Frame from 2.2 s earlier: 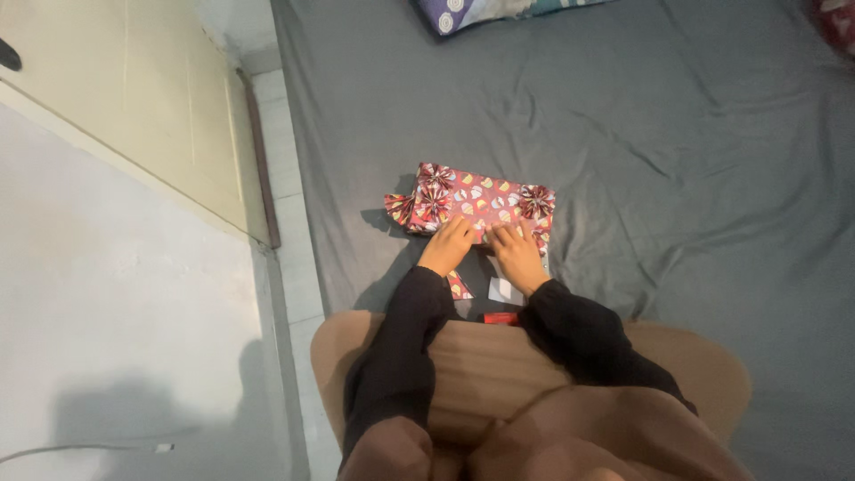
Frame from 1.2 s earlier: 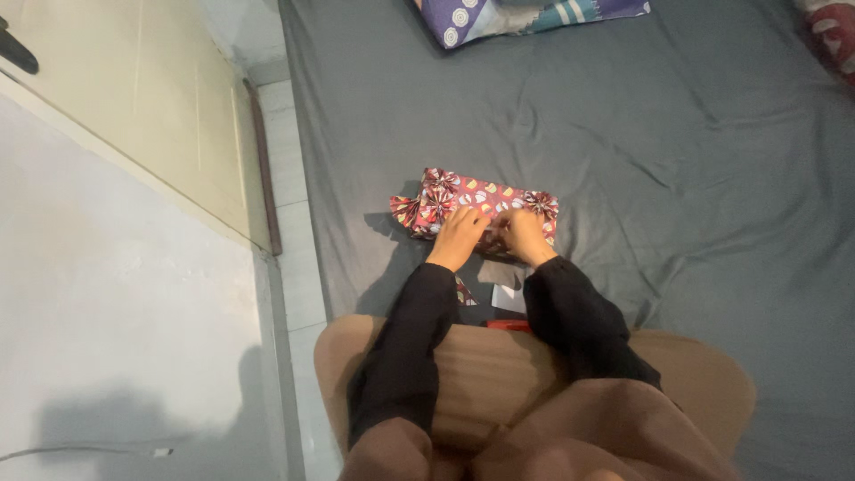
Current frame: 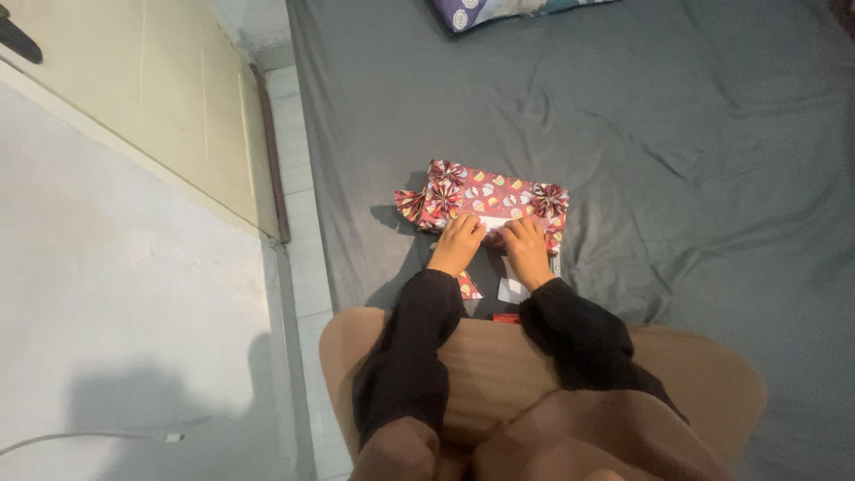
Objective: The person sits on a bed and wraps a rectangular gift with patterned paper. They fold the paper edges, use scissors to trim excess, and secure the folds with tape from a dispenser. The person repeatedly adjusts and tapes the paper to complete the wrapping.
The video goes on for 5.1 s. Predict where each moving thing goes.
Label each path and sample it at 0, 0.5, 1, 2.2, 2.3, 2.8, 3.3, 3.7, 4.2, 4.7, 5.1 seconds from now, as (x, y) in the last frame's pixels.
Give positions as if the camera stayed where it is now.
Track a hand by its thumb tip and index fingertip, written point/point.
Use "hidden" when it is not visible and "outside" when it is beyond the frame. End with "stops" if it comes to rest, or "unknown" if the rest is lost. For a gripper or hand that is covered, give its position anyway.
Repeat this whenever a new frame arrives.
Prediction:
left hand: (479, 236)/(482, 229) (478, 240)/(483, 235) (489, 222)/(489, 217) (474, 237)/(477, 233) (475, 237)/(477, 233) (482, 233)/(487, 225) (480, 231)/(486, 226) (473, 230)/(483, 220) (478, 234)/(479, 231) (483, 229)/(486, 225) (484, 228)/(489, 222)
right hand: (502, 240)/(499, 230) (507, 241)/(506, 236) (514, 223)/(512, 218) (511, 243)/(501, 228) (509, 243)/(502, 228) (507, 229)/(505, 227) (503, 231)/(505, 229) (507, 228)/(503, 223) (496, 237)/(498, 228) (510, 232)/(509, 226) (506, 231)/(504, 229)

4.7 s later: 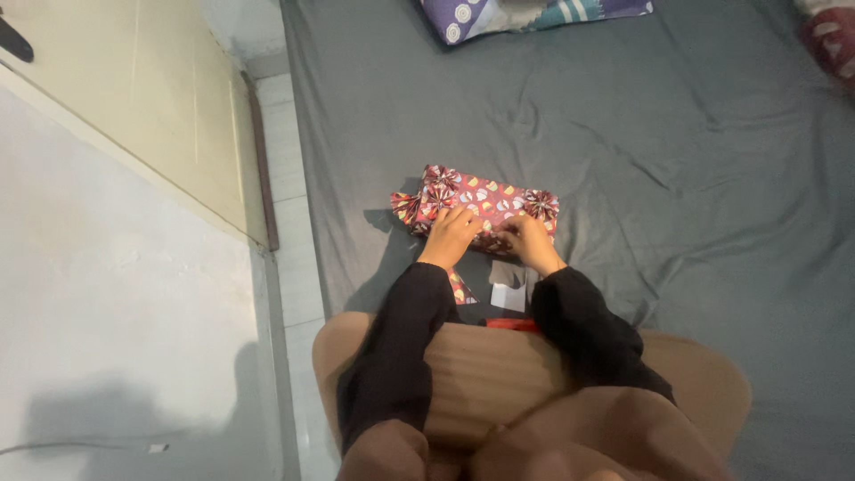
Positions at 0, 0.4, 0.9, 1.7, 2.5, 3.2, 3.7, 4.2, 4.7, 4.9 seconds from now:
small pleated piece of red wrapping paper: (492, 226) (486, 224) (484, 224) (485, 231) (494, 258) (488, 258) (496, 267) (495, 274) (494, 267) (493, 261)
left hand: (474, 231)/(478, 227) (475, 231)/(480, 225) (468, 230)/(474, 226) (469, 240)/(475, 233) (491, 260)/(491, 255) (483, 250)/(481, 251) (494, 259)/(492, 256) (492, 262)/(495, 255) (487, 260)/(489, 251) (482, 253)/(482, 244)
right hand: (500, 234)/(499, 228) (496, 233)/(495, 231) (492, 239)/(489, 226) (489, 244)/(488, 235) (500, 263)/(501, 257) (490, 266)/(489, 253) (502, 272)/(498, 262) (507, 274)/(500, 264) (509, 260)/(513, 250) (507, 264)/(513, 249)

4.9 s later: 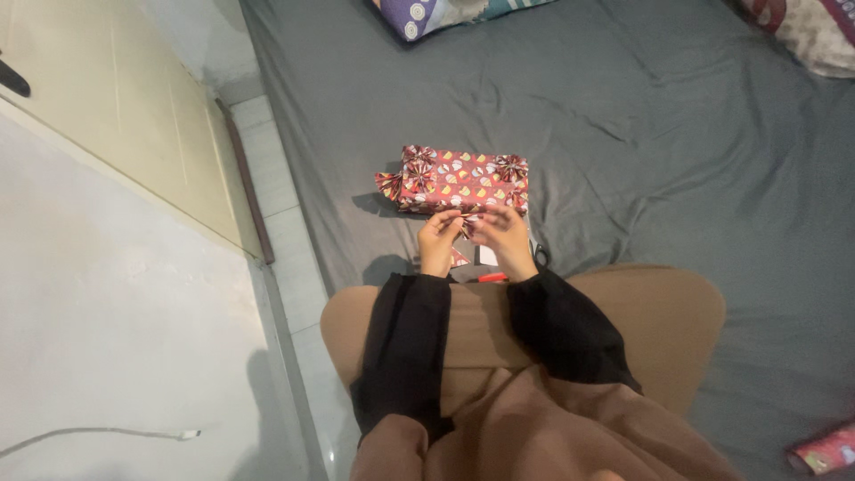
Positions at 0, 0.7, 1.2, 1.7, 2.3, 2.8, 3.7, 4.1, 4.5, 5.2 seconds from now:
red tape dispenser: (493, 278) (493, 278) (493, 278) (493, 278) (493, 278) (478, 279) (518, 220) (518, 230) (519, 232) (496, 254)
left hand: (459, 221)/(458, 213) (471, 229)/(466, 227) (474, 231)/(471, 230) (482, 241)/(479, 236) (465, 236)/(460, 234) (463, 234)/(457, 233) (458, 229)/(453, 229) (459, 231)/(452, 231) (460, 231)/(453, 230) (473, 235)/(475, 227)
right hand: (480, 223)/(484, 211) (486, 219)/(484, 212) (488, 214)/(487, 214) (486, 220)/(485, 217) (545, 259)/(553, 251) (496, 300)/(490, 271) (514, 245)/(520, 217) (513, 249)/(509, 226) (518, 247)/(513, 227) (510, 266)/(499, 243)

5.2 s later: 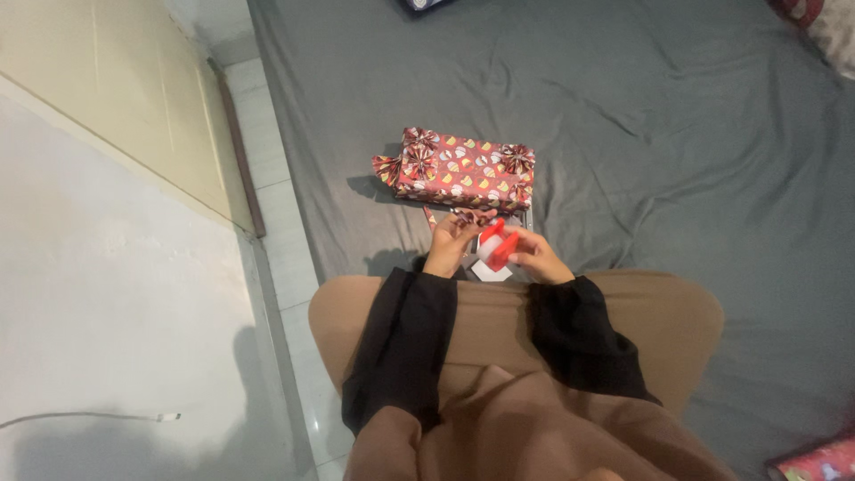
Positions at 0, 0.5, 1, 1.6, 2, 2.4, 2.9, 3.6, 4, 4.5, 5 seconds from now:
small pleated piece of red wrapping paper: (469, 218) (464, 230) (460, 219) (490, 241) (476, 233) (471, 234) (454, 211) (464, 213) (460, 212) (449, 205) (458, 208)
red tape dispenser: (498, 246) (486, 225) (478, 231) (504, 217) (495, 230) (493, 238) (480, 211) (489, 211) (484, 207) stops
left hand: (476, 224)/(479, 215) (474, 235)/(470, 229) (464, 220)/(462, 217) (486, 242)/(483, 233) (475, 239)/(474, 218) (468, 238)/(477, 220) (452, 216)/(458, 199) (465, 220)/(470, 200) (464, 219)/(466, 201) (451, 211)/(450, 195) (459, 215)/(457, 203)
right hand: (512, 258)/(501, 233) (491, 249)/(497, 221) (484, 250)/(495, 216) (519, 229)/(527, 212) (512, 233)/(508, 225) (511, 231)/(504, 228) (519, 211)/(520, 201) (494, 222)/(494, 211) (493, 220)/(498, 217) (493, 216)/(497, 203) (485, 221)/(490, 217)

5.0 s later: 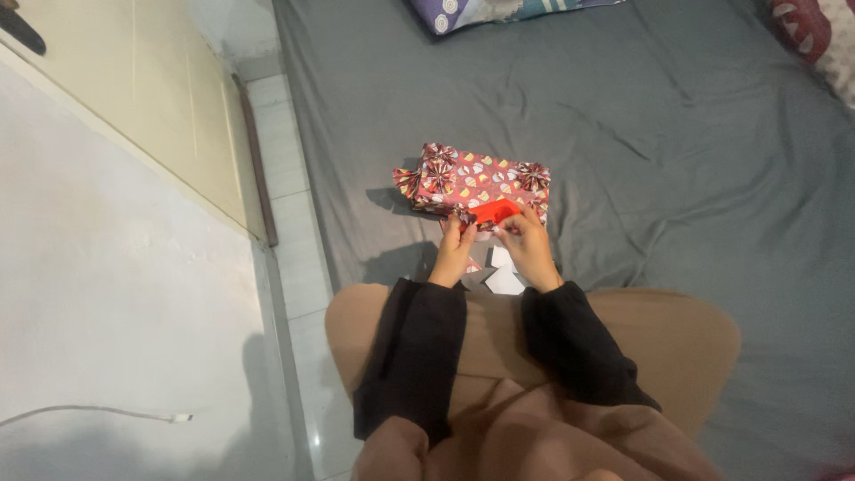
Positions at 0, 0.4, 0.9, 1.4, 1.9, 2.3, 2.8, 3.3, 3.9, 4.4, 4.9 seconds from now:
small pleated piece of red wrapping paper: (470, 219) (466, 218) (464, 217) (464, 220) (459, 226) (456, 228) (411, 220) (387, 223) (386, 225) (450, 203) (469, 206)
red tape dispenser: (493, 216) (494, 221) (492, 221) (492, 227) (485, 228) (481, 233) (437, 233) (411, 236) (420, 239) (410, 236) (410, 236)
left hand: (472, 226)/(470, 215) (469, 224)/(468, 211) (465, 222)/(463, 205) (465, 224)/(468, 211) (461, 228)/(465, 220) (457, 230)/(462, 224) (415, 223)/(415, 214) (391, 226)/(388, 221) (389, 228)/(391, 226) (454, 204)/(452, 194) (471, 215)/(470, 204)
right hand: (497, 232)/(502, 228) (519, 224)/(521, 226) (526, 221)/(527, 222) (525, 226)/(523, 227) (521, 228)/(522, 232) (512, 234)/(514, 236) (483, 238)/(480, 239) (422, 236)/(426, 218) (440, 236)/(444, 221) (495, 209)/(503, 196) (494, 212)/(505, 201)

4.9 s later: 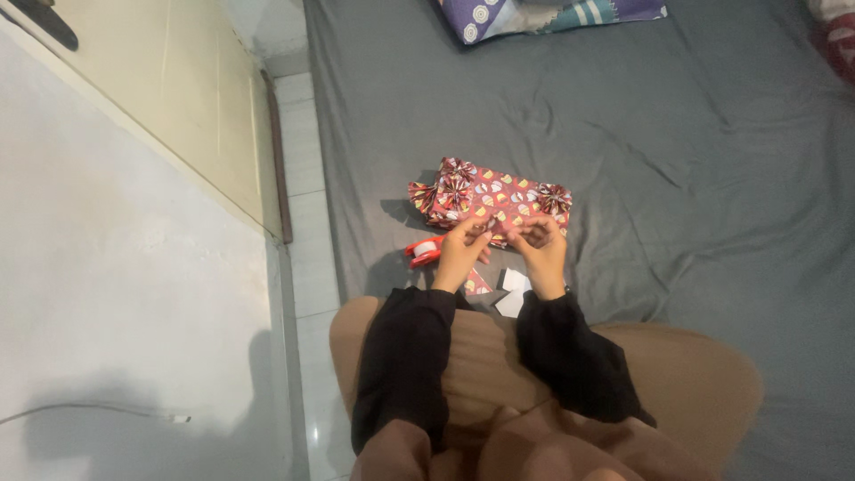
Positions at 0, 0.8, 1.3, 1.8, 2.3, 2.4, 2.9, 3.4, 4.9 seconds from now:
small pleated piece of red wrapping paper: (488, 226) (490, 231) (490, 227) (490, 228) (496, 231) (497, 234) (498, 241) (525, 220) (528, 217)
left hand: (489, 235)/(488, 223) (486, 234)/(486, 230) (486, 231)/(487, 227) (484, 231)/(485, 228) (491, 237)/(493, 232) (492, 238)/(493, 233) (494, 243)/(494, 236) (530, 226)/(532, 210) (520, 213)/(516, 213)
right hand: (513, 235)/(525, 224) (510, 231)/(519, 225) (508, 232)/(515, 226) (508, 237)/(508, 235) (510, 234)/(512, 230) (510, 235)/(513, 229) (511, 244)/(510, 243) (541, 222)/(542, 218) (539, 214)/(537, 209)

